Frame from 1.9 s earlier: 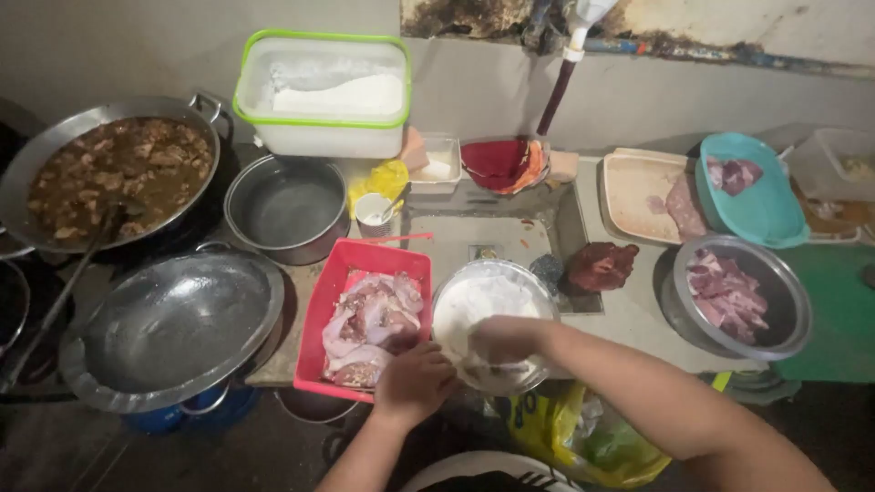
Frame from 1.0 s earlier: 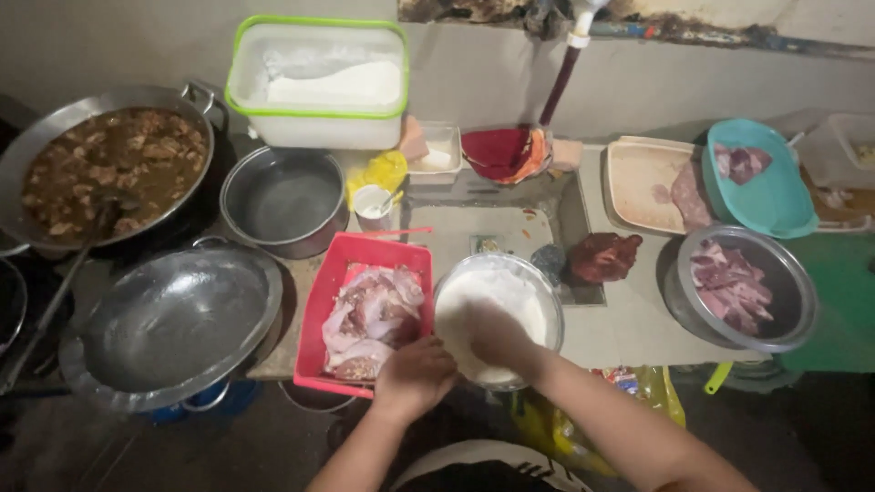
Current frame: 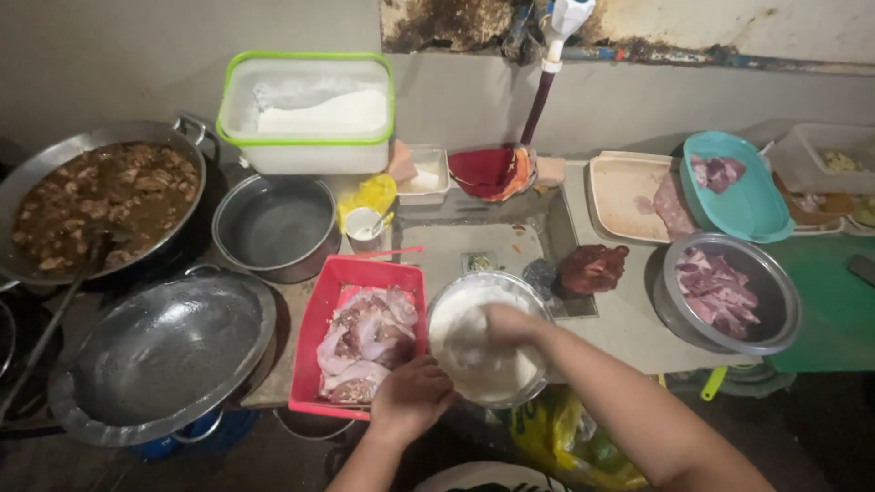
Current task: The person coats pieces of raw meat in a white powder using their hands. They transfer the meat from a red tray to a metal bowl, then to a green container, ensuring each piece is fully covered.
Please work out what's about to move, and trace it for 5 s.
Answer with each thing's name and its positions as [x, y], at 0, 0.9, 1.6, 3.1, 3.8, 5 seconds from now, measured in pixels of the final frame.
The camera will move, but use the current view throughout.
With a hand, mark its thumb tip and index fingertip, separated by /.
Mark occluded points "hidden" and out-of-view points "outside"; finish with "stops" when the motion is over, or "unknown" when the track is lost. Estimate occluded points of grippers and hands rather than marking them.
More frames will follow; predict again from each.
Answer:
raw chicken piece: [473, 350] [482, 333] [493, 313] [485, 298] stops
raw chicken piece: hidden hidden hidden [382, 285] [357, 339] hidden
right hand: [483, 351]/[481, 330] [477, 325]/[482, 317] [512, 292]/[509, 286] [379, 272]/[392, 268] [396, 347]/[386, 336] [472, 357]/[455, 346]

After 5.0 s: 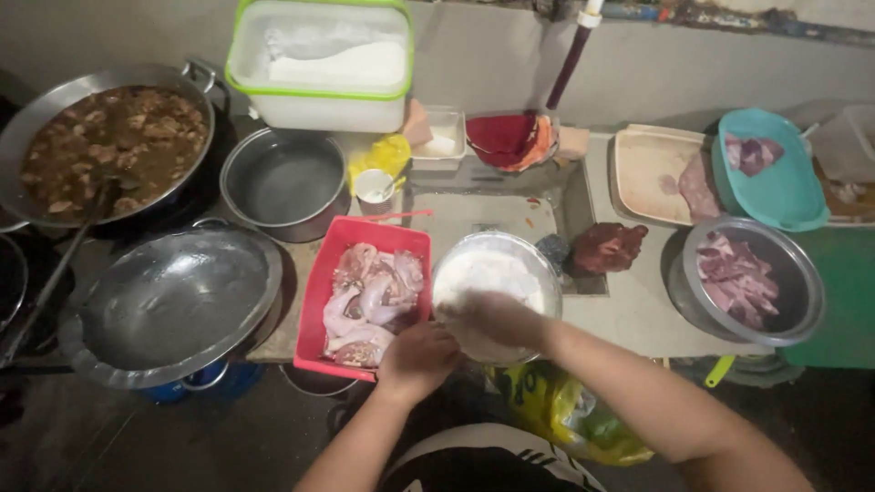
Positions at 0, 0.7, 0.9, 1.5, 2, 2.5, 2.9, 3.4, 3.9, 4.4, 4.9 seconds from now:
raw chicken piece: hidden [486, 327] [482, 324] [492, 333] [480, 326] [485, 331] [470, 306] [470, 301] [470, 296] [470, 291] [481, 300]
left hand: [457, 354]/[448, 362] [468, 355]/[453, 359] [470, 355]/[455, 357] [471, 354]/[460, 353] [469, 354]/[460, 351] [477, 351]/[459, 359] [476, 353]/[451, 359] [472, 352]/[450, 352] [474, 356]/[452, 360] [473, 352]/[456, 352] [467, 359]/[451, 358]
right hand: [477, 326]/[461, 315] [483, 282]/[485, 290] [501, 279]/[493, 272] [475, 302]/[478, 311] [473, 314]/[469, 316] [492, 329]/[496, 331] [503, 287]/[507, 289] [470, 300]/[469, 285] [474, 310]/[474, 308] [470, 269]/[470, 280] [481, 293]/[487, 295]

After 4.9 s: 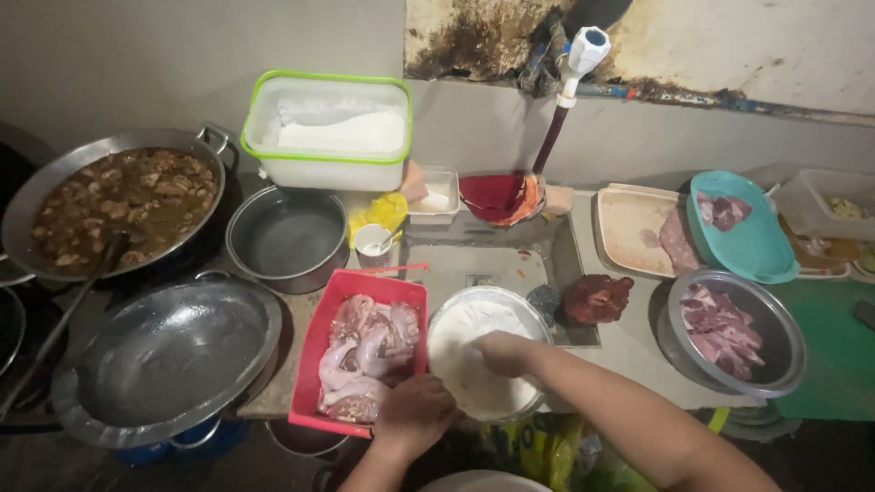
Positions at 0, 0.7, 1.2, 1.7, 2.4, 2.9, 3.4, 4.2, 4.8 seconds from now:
raw chicken piece: [474, 353] [475, 335] [485, 318] [464, 353] [493, 323] [487, 315] stops
raw chicken piece: hidden hidden hidden hidden hidden hidden [339, 339] [379, 327] [390, 291]
right hand: [474, 345]/[481, 346] [487, 336]/[469, 325] [511, 320]/[490, 312] [469, 329]/[468, 320] [507, 323]/[489, 306] [364, 334]/[371, 354] [364, 352]/[382, 348] [376, 362]/[386, 360] [391, 288]/[393, 278]

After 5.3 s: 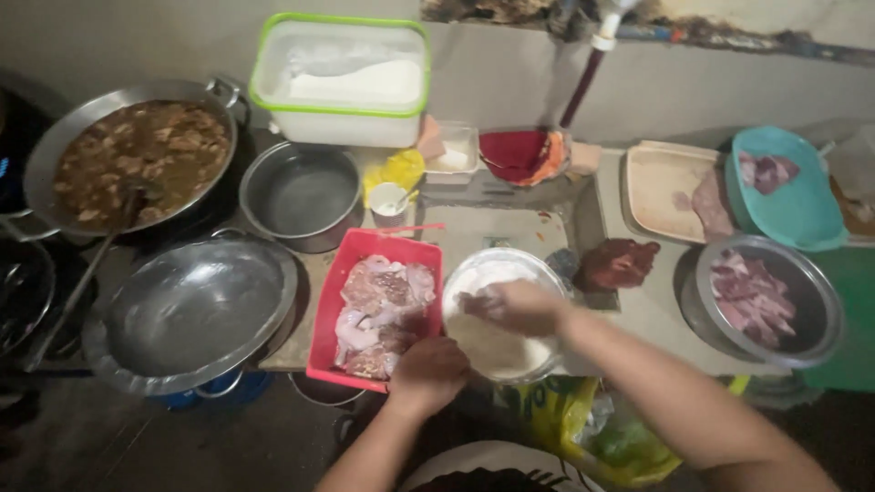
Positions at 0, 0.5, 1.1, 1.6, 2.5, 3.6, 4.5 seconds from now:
raw chicken piece: [481, 303] [481, 331] [490, 318] [482, 332] hidden [499, 301] [520, 301]
right hand: [486, 327]/[475, 311] [483, 357]/[490, 350] [485, 371]/[475, 361] [481, 319]/[466, 295] [470, 316]/[466, 295] [502, 302]/[495, 265] [532, 274]/[511, 262]

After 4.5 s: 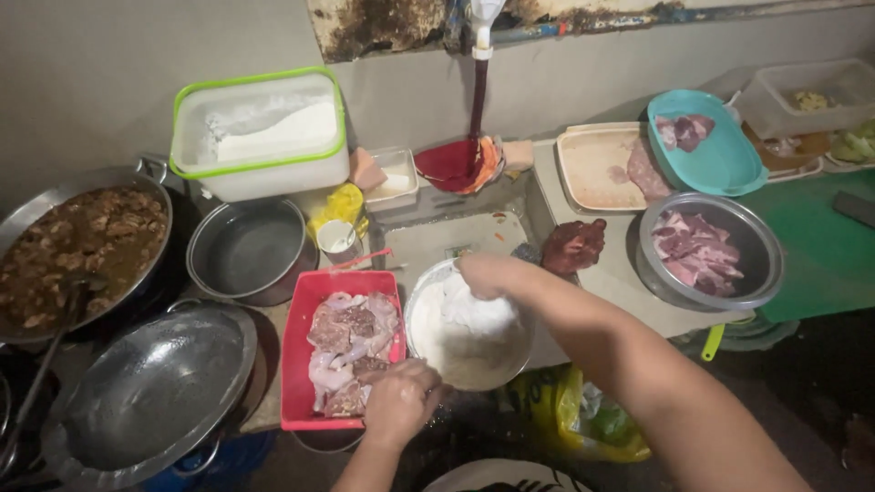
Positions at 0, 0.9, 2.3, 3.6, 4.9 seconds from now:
raw chicken piece: [477, 312] [473, 323] [461, 270] [477, 338] [471, 310]
left hand: [444, 388]/[434, 391] [450, 387]/[438, 386] [448, 383]/[434, 387] [460, 379]/[443, 384] [442, 415]/[433, 386]
right hand: [481, 284]/[461, 275] [471, 312]/[465, 302] [477, 282]/[477, 269] [460, 357]/[470, 364] [484, 318]/[471, 291]

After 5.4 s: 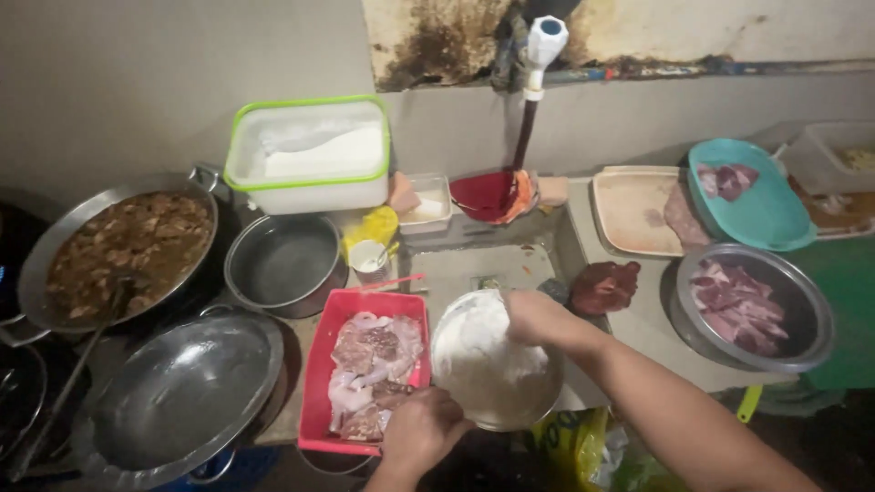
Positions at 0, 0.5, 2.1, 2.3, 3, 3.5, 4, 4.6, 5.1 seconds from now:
round metal bowl of white powder: [496, 359] [495, 371] [371, 342] stops
green-rimmed plastic container of white powder: [309, 153] [309, 153] [308, 141] [312, 148] [561, 334] [533, 334] [526, 338] [528, 344] [516, 348]
raw chicken piece: [492, 329] [480, 349] [436, 348] [513, 347] [531, 322] [501, 331] [508, 362] [511, 354] [497, 405]
left hand: [476, 422]/[455, 426] [474, 426]/[460, 418] [327, 171]/[333, 188] [322, 180]/[317, 175] [518, 325]/[508, 319] [498, 322]/[483, 331] [492, 341]/[478, 335] [487, 347]/[477, 346] [471, 356]/[464, 363]
right hand: [515, 339]/[504, 315] [499, 338]/[503, 335] [467, 327]/[451, 328] [500, 344]/[524, 337] [523, 324]/[519, 308] [515, 337]/[511, 329] [517, 376]/[522, 364] [522, 371]/[522, 366] [494, 406]/[486, 398]

